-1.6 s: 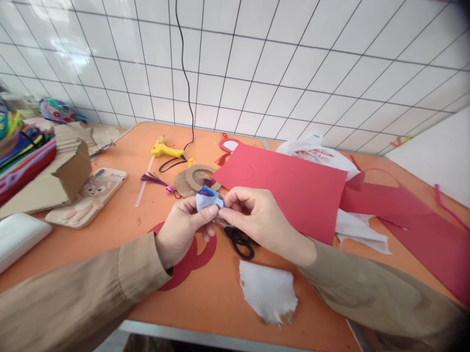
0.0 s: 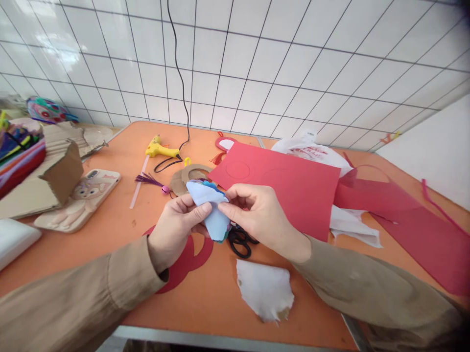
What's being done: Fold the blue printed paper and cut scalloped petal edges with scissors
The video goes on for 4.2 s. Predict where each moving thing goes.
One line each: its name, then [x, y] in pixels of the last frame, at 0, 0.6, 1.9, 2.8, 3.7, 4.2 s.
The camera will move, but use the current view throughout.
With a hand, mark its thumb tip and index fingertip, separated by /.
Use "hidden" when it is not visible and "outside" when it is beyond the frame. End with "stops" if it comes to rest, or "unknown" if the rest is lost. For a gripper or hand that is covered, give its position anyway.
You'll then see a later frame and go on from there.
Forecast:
light blue printed paper: [212, 207] [214, 207] [213, 210] [215, 212] [221, 209] [223, 220]
left hand: [219, 205]/[218, 208] [218, 205]/[218, 207] [218, 205]/[216, 209] [220, 207]/[219, 210] [217, 203]/[213, 203] [200, 188]/[218, 204]
right hand: [217, 204]/[223, 210] [216, 202]/[224, 205] [217, 203]/[226, 215] [220, 201]/[221, 203] [229, 196]/[229, 192] [240, 205]/[229, 206]

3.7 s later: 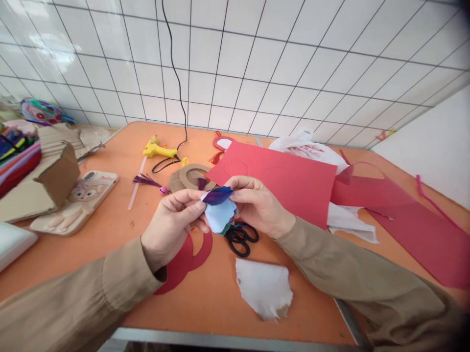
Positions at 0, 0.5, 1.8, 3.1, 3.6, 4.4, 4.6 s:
light blue printed paper: [219, 208] [221, 220] [222, 230] [220, 222] stops
left hand: [214, 202]/[211, 203] [198, 188]/[216, 203] [222, 212]/[217, 238] [222, 207]/[213, 236] [224, 207]/[213, 238] [222, 222]/[220, 212] [221, 220]/[219, 213]
right hand: [227, 195]/[226, 192] [238, 204]/[227, 206] [235, 209]/[224, 216] [216, 209]/[226, 223] [217, 209]/[227, 223] [223, 222]/[231, 236] [224, 220]/[238, 233]

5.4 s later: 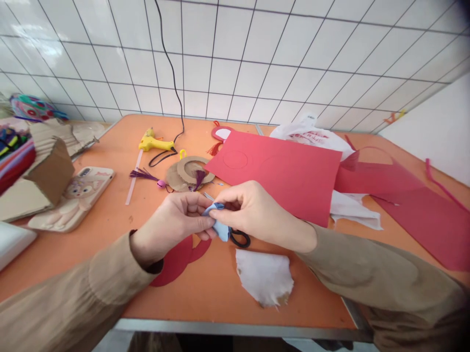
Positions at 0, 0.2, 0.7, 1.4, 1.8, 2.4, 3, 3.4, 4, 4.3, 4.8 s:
light blue printed paper: [218, 222] [218, 221] [218, 223] [214, 223] [217, 225] [214, 217] [207, 200] [205, 198] [202, 194] [202, 194] [206, 200]
left hand: [222, 222]/[219, 213] [221, 222]/[215, 215] [220, 214]/[216, 218] [221, 206]/[212, 224] [224, 213]/[215, 222] [218, 204]/[207, 217] [210, 195]/[201, 206] [208, 192]/[201, 204] [205, 189]/[197, 198] [205, 191]/[198, 198] [206, 194]/[200, 207]
right hand: [212, 212]/[217, 224] [209, 211]/[218, 220] [211, 209]/[218, 216] [212, 207]/[215, 213] [215, 204]/[220, 213] [213, 192]/[215, 210] [214, 211]/[220, 216] [215, 207]/[222, 212] [206, 206]/[215, 214] [209, 205]/[214, 214] [205, 207]/[221, 213]

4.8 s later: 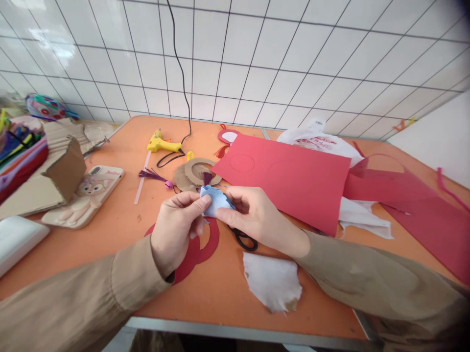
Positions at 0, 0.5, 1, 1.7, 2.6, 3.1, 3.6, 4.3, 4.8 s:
light blue printed paper: [216, 201] [221, 199] [217, 193] [215, 192] [212, 188] [215, 191] [219, 193] [222, 178] [220, 183]
left hand: [217, 196]/[209, 209] [228, 198]/[222, 223] [218, 200]/[213, 218] [215, 198]/[212, 215] [218, 196]/[203, 216] [223, 197]/[211, 216] [224, 203]/[216, 218] [239, 188]/[229, 188] [233, 189]/[226, 190]
right hand: [215, 209]/[231, 215] [220, 201]/[226, 212] [230, 181]/[234, 197] [231, 200]/[226, 206] [229, 190]/[220, 172] [242, 176]/[221, 204] [216, 206]/[221, 205] [232, 192]/[244, 198] [224, 195]/[235, 199]

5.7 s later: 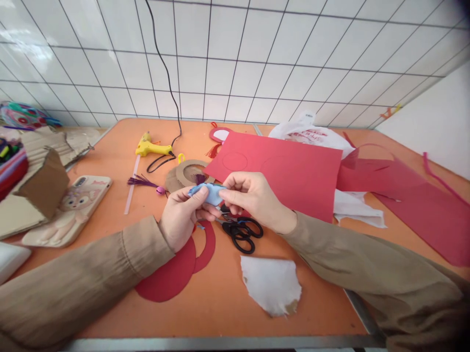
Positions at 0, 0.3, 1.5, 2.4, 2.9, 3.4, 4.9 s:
light blue printed paper: [209, 194] [207, 192] [205, 189] [196, 170] [182, 146] [206, 149] [223, 186]
black-handled scissors: [237, 223] [237, 223] [237, 223] [227, 221] [261, 178] [255, 142] [240, 171]
left hand: [217, 187]/[215, 198] [224, 196]/[218, 197] [232, 195]/[221, 196] [218, 174]/[213, 179] [207, 146]/[200, 156] [229, 152]/[227, 158] [233, 207]/[233, 205]
right hand: [216, 192]/[227, 196] [218, 191]/[227, 196] [218, 188]/[226, 194] [240, 222]/[219, 213] [276, 208]/[240, 185] [255, 169]/[245, 157] [233, 191]/[218, 170]

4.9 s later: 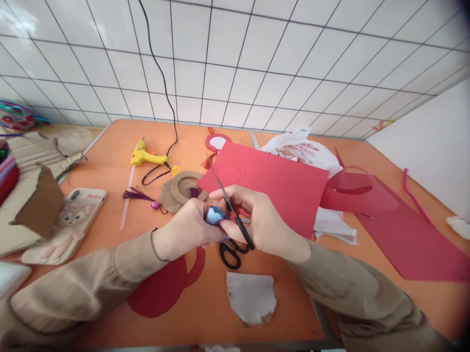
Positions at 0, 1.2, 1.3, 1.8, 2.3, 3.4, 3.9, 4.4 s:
light blue printed paper: [214, 215] [230, 209] [226, 201] [224, 198] [226, 194] [219, 201] [215, 192] [215, 189]
black-handled scissors: [231, 205] [251, 186] [256, 175] [241, 181] [247, 181] [234, 201] [252, 179] [269, 180]
left hand: [223, 234]/[222, 235] [227, 206]/[221, 221] [223, 199]/[219, 212] [215, 209]/[217, 213] [206, 184]/[212, 184] [224, 211]/[223, 213] [220, 194]/[218, 193] [220, 191]/[214, 193]
right hand: [223, 222]/[210, 201] [232, 206]/[226, 183] [235, 195]/[234, 171] [227, 193]/[223, 181] [234, 202]/[227, 176] [226, 212]/[215, 182] [233, 197]/[231, 166] [233, 199]/[248, 157]

